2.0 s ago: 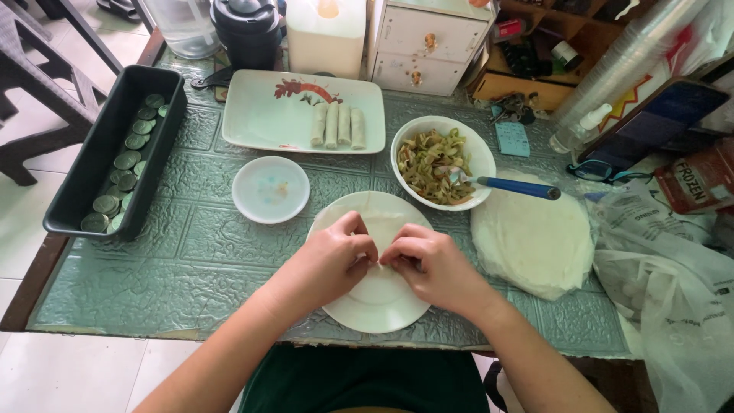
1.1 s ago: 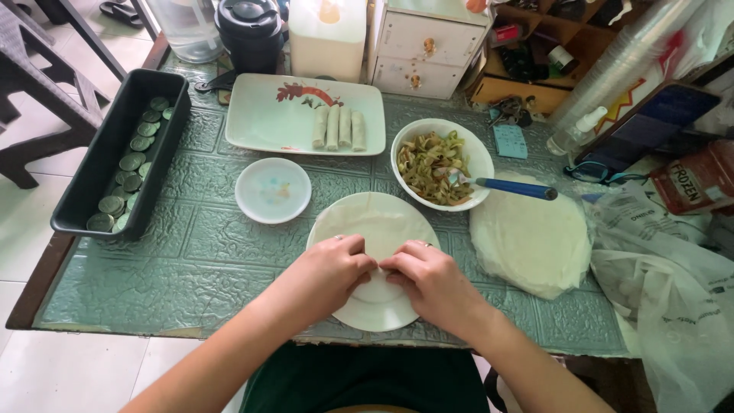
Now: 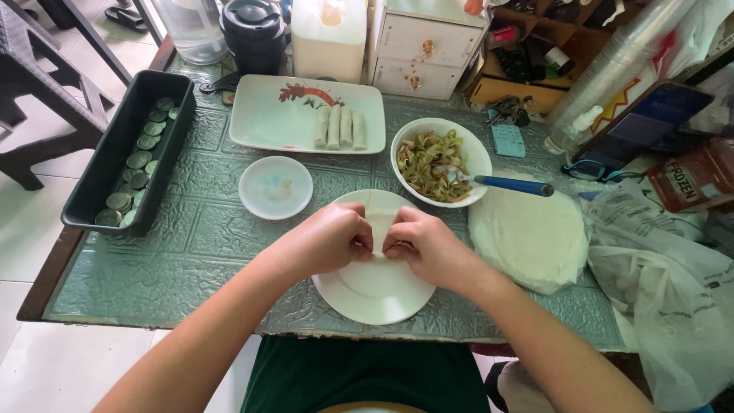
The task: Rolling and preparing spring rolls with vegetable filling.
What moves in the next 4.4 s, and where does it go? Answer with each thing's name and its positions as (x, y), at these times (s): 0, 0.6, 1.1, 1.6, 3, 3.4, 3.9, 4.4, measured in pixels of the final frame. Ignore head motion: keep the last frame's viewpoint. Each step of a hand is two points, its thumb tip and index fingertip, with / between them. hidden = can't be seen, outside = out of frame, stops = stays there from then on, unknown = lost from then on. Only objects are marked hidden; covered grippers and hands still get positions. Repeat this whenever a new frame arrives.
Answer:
thin white spring roll wrapper with vegetable filling: (377, 255) (360, 254) (350, 256) (360, 251) (384, 237) (386, 237) (383, 237) (378, 235)
left hand: (367, 258)/(360, 254) (342, 254)/(357, 240) (328, 263)/(326, 268) (345, 263)/(350, 258) (382, 259)/(396, 252) (381, 260)/(392, 256) (387, 267)/(394, 251) (380, 264)/(385, 257)
right hand: (382, 257)/(389, 252) (375, 260)/(371, 257) (372, 256)/(352, 255) (365, 260)/(364, 264) (414, 260)/(412, 263) (432, 269)/(414, 262) (420, 254)/(417, 253) (405, 269)/(396, 244)

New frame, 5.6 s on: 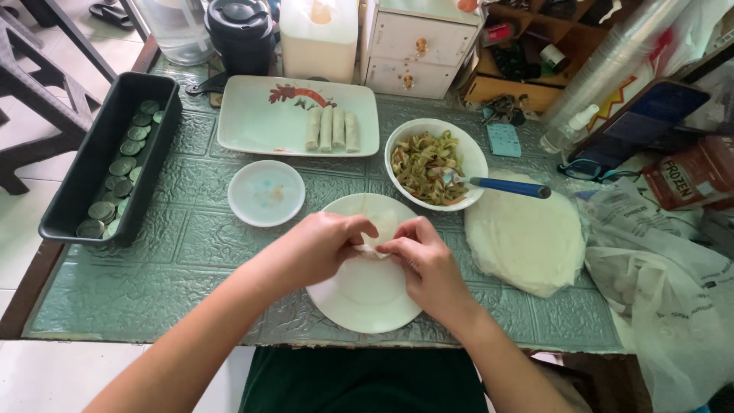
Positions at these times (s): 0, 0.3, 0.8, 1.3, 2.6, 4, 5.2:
thin white spring roll wrapper with vegetable filling: (372, 248) (371, 243) (374, 255) (374, 242) (371, 236) (371, 263) (359, 264)
left hand: (356, 251)/(367, 240) (357, 246)/(365, 234) (358, 258)/(372, 254) (355, 247)/(381, 235) (365, 238)/(356, 240) (343, 260)/(360, 259) (398, 318)/(377, 271)
right hand: (392, 249)/(382, 250) (391, 245)/(381, 247) (389, 259)/(382, 269) (392, 246)/(386, 253) (382, 236)/(380, 236) (383, 273)/(382, 260) (311, 210)/(287, 213)

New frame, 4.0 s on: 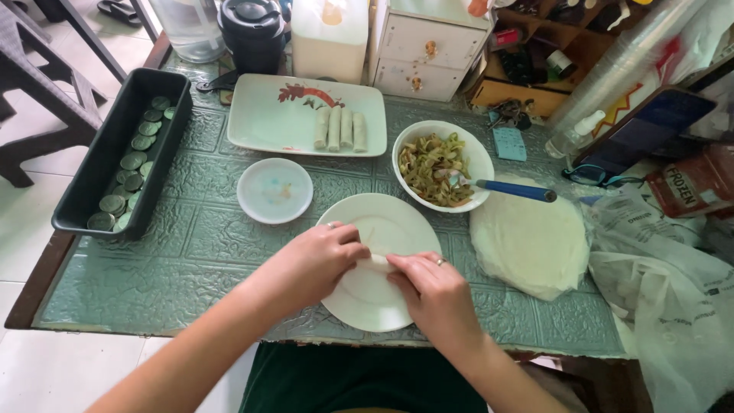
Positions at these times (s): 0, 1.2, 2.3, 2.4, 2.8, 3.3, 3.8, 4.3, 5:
thin white spring roll wrapper with vegetable filling: (377, 263) (366, 264) (362, 265) (362, 266) (360, 260) (363, 263) (373, 260) (369, 244) (367, 234)
left hand: (350, 259)/(367, 259) (403, 318)/(384, 271) (401, 314)/(379, 275) (403, 315)/(384, 272) (402, 307)/(378, 266) (403, 307)/(379, 265) (358, 281)/(377, 260) (342, 240)/(348, 241) (351, 236)/(346, 236)
right hand: (389, 273)/(389, 260) (322, 209)/(297, 211) (322, 234)/(314, 206) (283, 232)/(274, 201) (268, 224)/(258, 194) (405, 290)/(385, 252) (386, 273)/(384, 270) (394, 240)/(386, 242) (386, 238)/(384, 235)

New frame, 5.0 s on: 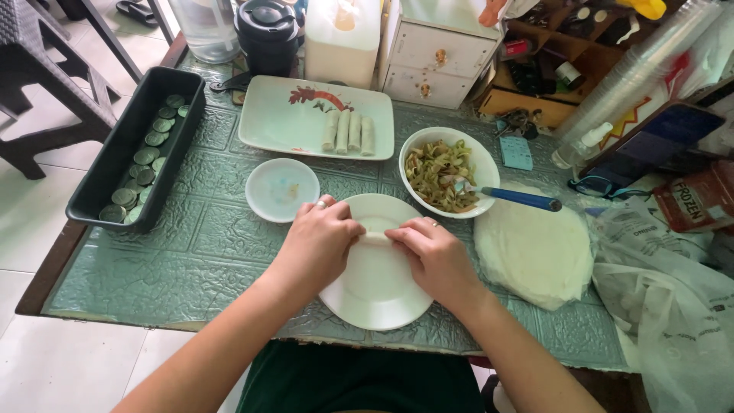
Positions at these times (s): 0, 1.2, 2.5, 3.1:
thin white spring roll wrapper with vegetable filling: (374, 236) (384, 229) (404, 241) (406, 244)
left hand: (357, 237)/(353, 237) (364, 241)/(364, 236) (394, 254)/(406, 240) (395, 260)/(410, 241)
right hand: (393, 240)/(391, 237) (432, 245)/(417, 231) (423, 264)/(403, 251) (430, 268)/(408, 254)

